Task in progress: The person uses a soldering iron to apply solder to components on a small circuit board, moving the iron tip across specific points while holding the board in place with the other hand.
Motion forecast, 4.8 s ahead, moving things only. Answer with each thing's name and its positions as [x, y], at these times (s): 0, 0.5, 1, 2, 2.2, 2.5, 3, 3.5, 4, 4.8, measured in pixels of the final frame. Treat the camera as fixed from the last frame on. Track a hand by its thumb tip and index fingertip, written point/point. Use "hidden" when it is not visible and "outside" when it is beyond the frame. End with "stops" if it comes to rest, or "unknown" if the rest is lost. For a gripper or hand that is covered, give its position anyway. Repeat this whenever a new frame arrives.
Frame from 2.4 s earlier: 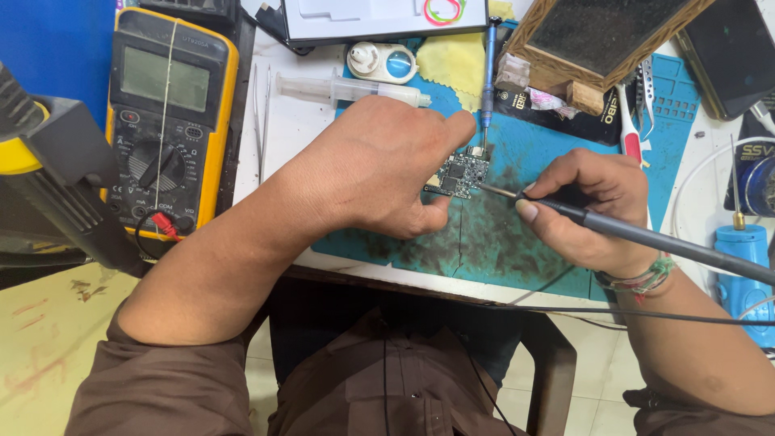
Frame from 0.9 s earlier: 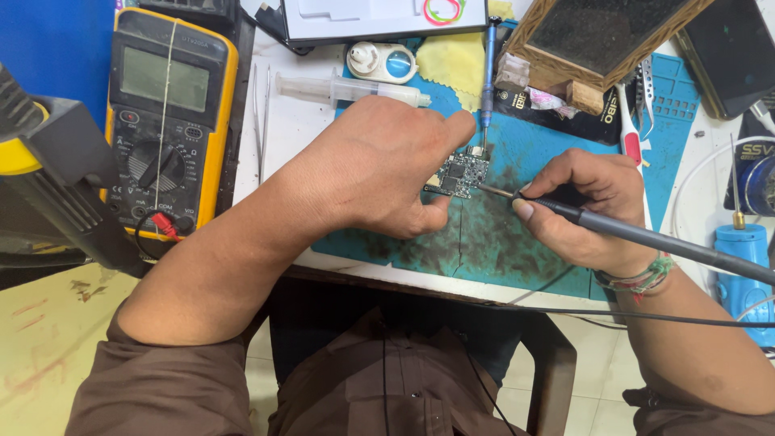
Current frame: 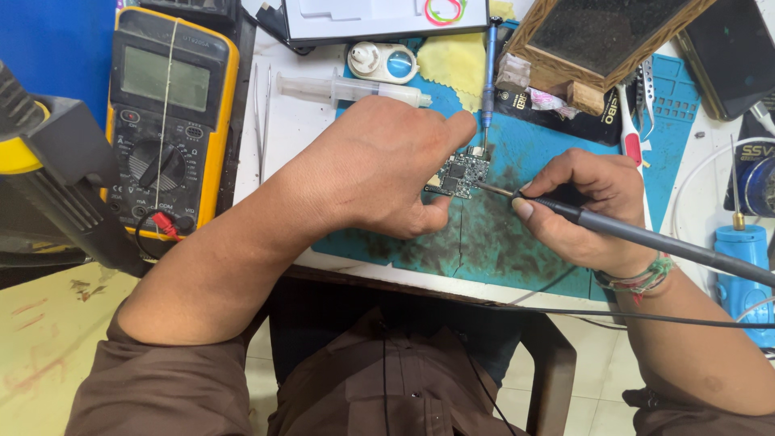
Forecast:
grey soldering iron: [599, 223] [598, 223] [622, 206] [608, 218] [608, 219] [602, 220] [595, 225] stops
right hand: [525, 205]/[536, 199] [524, 206]/[535, 200] [553, 164]/[566, 168] [532, 193]/[547, 184] [531, 196]/[546, 186] [526, 198]/[542, 187] stops

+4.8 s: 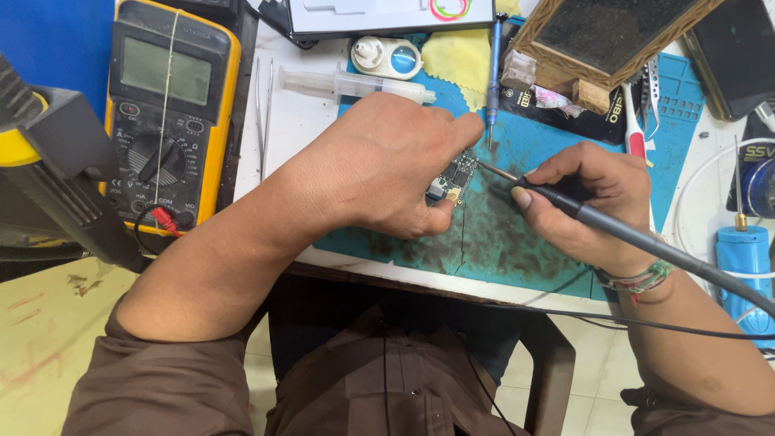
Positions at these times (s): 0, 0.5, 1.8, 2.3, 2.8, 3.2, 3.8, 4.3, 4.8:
grey soldering iron: [598, 220] [643, 139] hidden [569, 195] [568, 189] [588, 175] [597, 228] [617, 223] [596, 223]
small circuit board: [453, 177] [453, 166] [408, 167] [419, 175] [410, 182] [424, 177] [435, 192] [447, 195] [443, 206]
left hand: [444, 208]/[451, 142] [446, 196]/[451, 130] [427, 188]/[426, 137] [419, 201]/[423, 146] [398, 213]/[407, 149] [417, 181]/[423, 140] [430, 198]/[426, 154] [442, 193]/[439, 155] [444, 202]/[436, 170]
right hand: [524, 196]/[540, 184] [574, 129]/[573, 128] unknown

